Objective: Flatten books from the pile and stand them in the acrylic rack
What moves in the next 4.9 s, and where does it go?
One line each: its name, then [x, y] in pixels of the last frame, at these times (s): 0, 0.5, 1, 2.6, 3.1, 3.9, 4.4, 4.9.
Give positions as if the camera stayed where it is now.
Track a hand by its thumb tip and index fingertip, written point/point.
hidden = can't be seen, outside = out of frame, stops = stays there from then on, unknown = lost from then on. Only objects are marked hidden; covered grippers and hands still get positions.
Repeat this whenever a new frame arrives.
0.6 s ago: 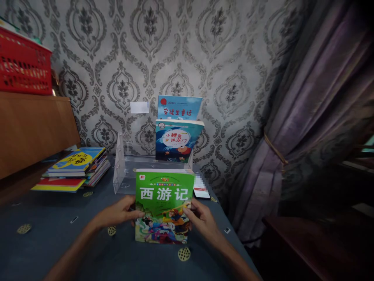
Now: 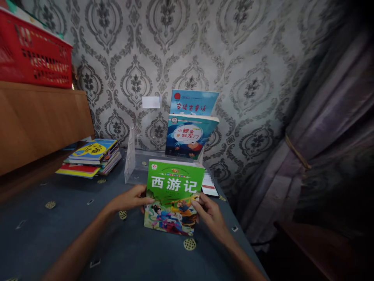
green Journey to the West book: [173, 197] [179, 195] [183, 188] [192, 123] [190, 128] [187, 136] stops
left hand: [156, 202]/[161, 198] [164, 194]/[167, 187] [168, 185]/[170, 179] [175, 129]/[175, 123] unknown
right hand: [190, 200]/[188, 202] [198, 194]/[193, 196] [202, 187]/[200, 192] [209, 128]/[207, 127] [205, 132]/[206, 135] [205, 141]/[205, 136] [204, 139]/[201, 135] [204, 138]/[203, 129]

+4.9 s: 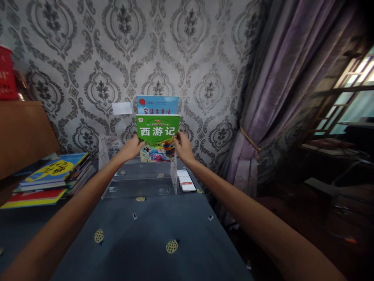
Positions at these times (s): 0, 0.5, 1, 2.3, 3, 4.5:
left hand: [143, 142]/[141, 140] [143, 144]/[141, 140] [140, 152]/[140, 145] [114, 150]/[118, 146] [93, 144]/[100, 142] [125, 140]/[124, 135]
right hand: [174, 138]/[172, 131] [173, 139]/[171, 131] [172, 140]/[173, 134] [127, 212]/[124, 219] [106, 235]/[104, 244] [111, 237]/[100, 241]

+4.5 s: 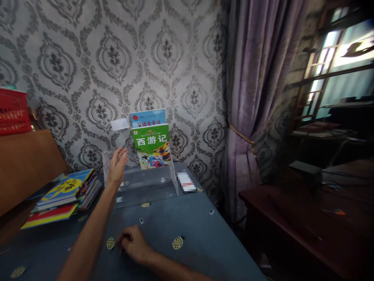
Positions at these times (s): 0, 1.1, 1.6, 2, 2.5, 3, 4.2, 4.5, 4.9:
left hand: [125, 152]/[124, 148] [145, 147]/[141, 141] [145, 148]/[143, 141] [146, 151]/[143, 140] [116, 197]/[116, 188] [80, 197]/[70, 186] [70, 201]/[67, 200] [65, 197]/[62, 198] [71, 195]/[74, 193]
right hand: [123, 243]/[113, 247] [173, 138]/[168, 139] [171, 134]/[163, 136] [172, 136]/[165, 135] [154, 214]/[147, 201] [149, 235]/[143, 228] [149, 237]/[143, 234] stops

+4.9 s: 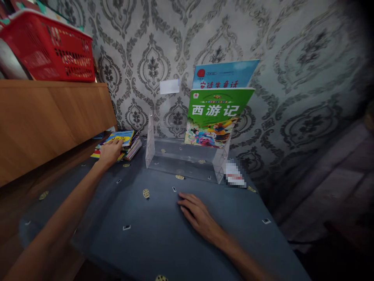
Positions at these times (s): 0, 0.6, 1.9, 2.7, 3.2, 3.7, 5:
blue book with yellow heart: [117, 140] [117, 141] [121, 140] [123, 138] [122, 135] [121, 133] [115, 138]
left hand: [121, 146]/[123, 145] [131, 147]/[123, 144] [130, 141]/[121, 140] [127, 147]/[124, 144] [121, 138]/[123, 134] [118, 135]/[122, 134] [118, 147]/[119, 143]
right hand: [182, 208]/[176, 204] [183, 208]/[176, 205] [183, 209]/[177, 205] [183, 209]/[176, 205] [183, 209]/[176, 205] [183, 209]/[176, 205] [128, 149]/[126, 150]

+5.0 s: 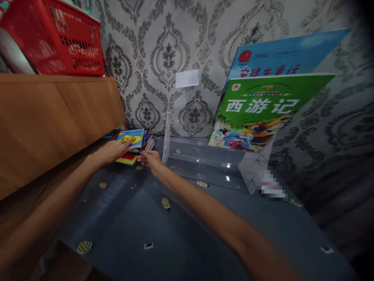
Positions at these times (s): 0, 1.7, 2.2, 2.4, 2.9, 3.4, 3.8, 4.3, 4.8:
blue book with yellow heart: [129, 140] [121, 133] [123, 159] [127, 173] [146, 197] [152, 209] [193, 225] [215, 237] [214, 237]
left hand: [132, 149]/[132, 145] [116, 139]/[115, 141] [126, 175]/[133, 169] [131, 193]/[141, 185] [159, 213]/[159, 210] [142, 185]/[137, 184] [167, 208]/[164, 200] [208, 215]/[213, 210] [211, 216]/[210, 209]
right hand: [143, 152]/[140, 153] [141, 132]/[142, 134] unknown

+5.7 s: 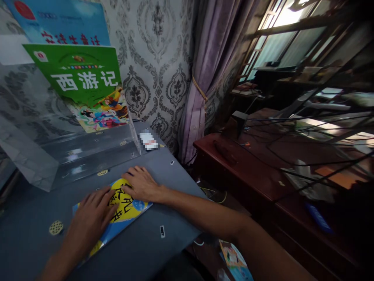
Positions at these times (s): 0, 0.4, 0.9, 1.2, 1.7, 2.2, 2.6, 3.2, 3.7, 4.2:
left hand: [118, 206]/[117, 193] [131, 222]/[133, 197] [129, 224]/[130, 197] [107, 205]/[109, 188] [102, 199]/[100, 193] [99, 200]/[99, 201] [101, 201]/[104, 188] [125, 214]/[135, 199] [131, 242]/[146, 226] [125, 242]/[129, 209]
right hand: [120, 187]/[123, 179] [123, 185]/[122, 178] [138, 182]/[135, 176] [136, 211]/[132, 187] [137, 198]/[130, 182] [132, 177]/[123, 177] [110, 196]/[108, 182] [125, 182]/[119, 175] [125, 181]/[118, 175] [121, 255]/[115, 205]

